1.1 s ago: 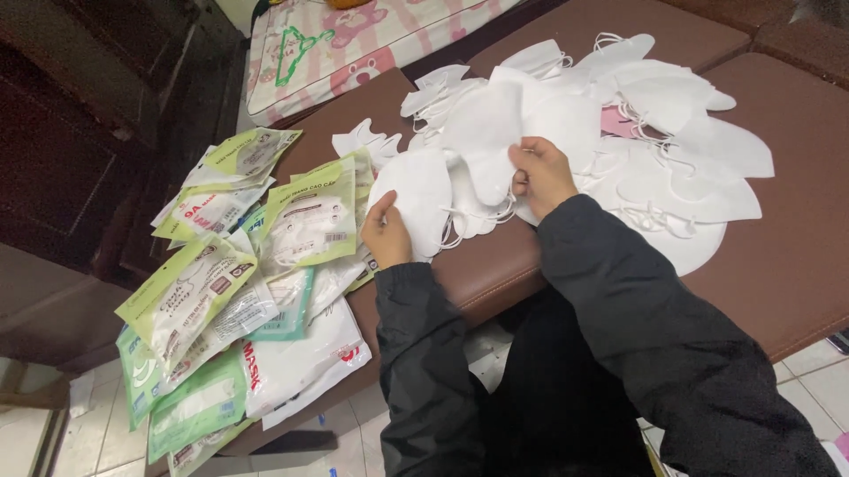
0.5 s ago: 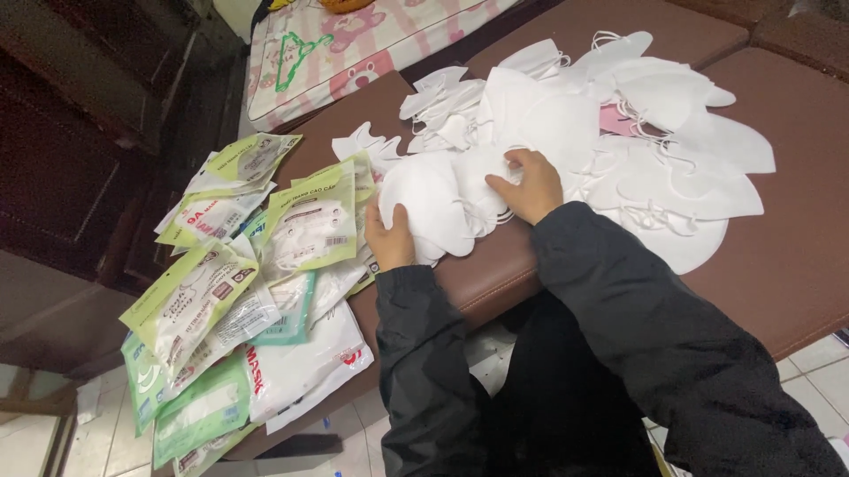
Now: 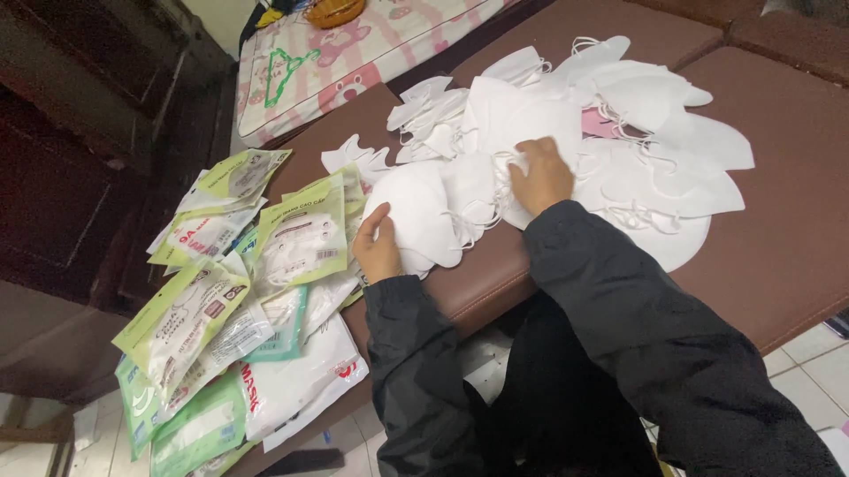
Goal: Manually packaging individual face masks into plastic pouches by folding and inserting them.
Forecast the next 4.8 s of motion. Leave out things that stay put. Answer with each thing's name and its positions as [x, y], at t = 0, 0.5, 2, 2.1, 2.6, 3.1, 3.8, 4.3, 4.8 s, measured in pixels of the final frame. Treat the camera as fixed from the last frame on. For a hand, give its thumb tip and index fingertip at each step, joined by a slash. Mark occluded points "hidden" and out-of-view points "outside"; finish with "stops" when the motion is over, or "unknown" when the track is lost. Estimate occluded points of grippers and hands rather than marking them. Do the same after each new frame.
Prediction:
stack of white face masks: [415, 223] [419, 225] [427, 225] [430, 224] [421, 223] [425, 217] [430, 215] [467, 218] [471, 230]
white folded face mask: [547, 130] [548, 136] [512, 132] [491, 144] [416, 216] [420, 212] [427, 211] hidden hidden
white folded face mask: [643, 95] [643, 95] [643, 95] [643, 95] [643, 95] [662, 86] [669, 72] [458, 175] [448, 190]
left hand: [384, 221]/[383, 206] [392, 221]/[391, 208] [396, 213]/[396, 206] [391, 201]/[398, 205] [392, 218]/[346, 206] [395, 219]/[397, 204] [400, 216]/[404, 200] [480, 211]/[447, 178] [455, 203]/[447, 198]
right hand: [514, 168]/[519, 149] [542, 167]/[547, 152] [525, 144]/[544, 122] [495, 163]/[504, 132] [468, 188]/[468, 172] [677, 103]/[711, 79] [676, 75]/[704, 28] [463, 174]/[479, 134] [469, 176]/[479, 138]

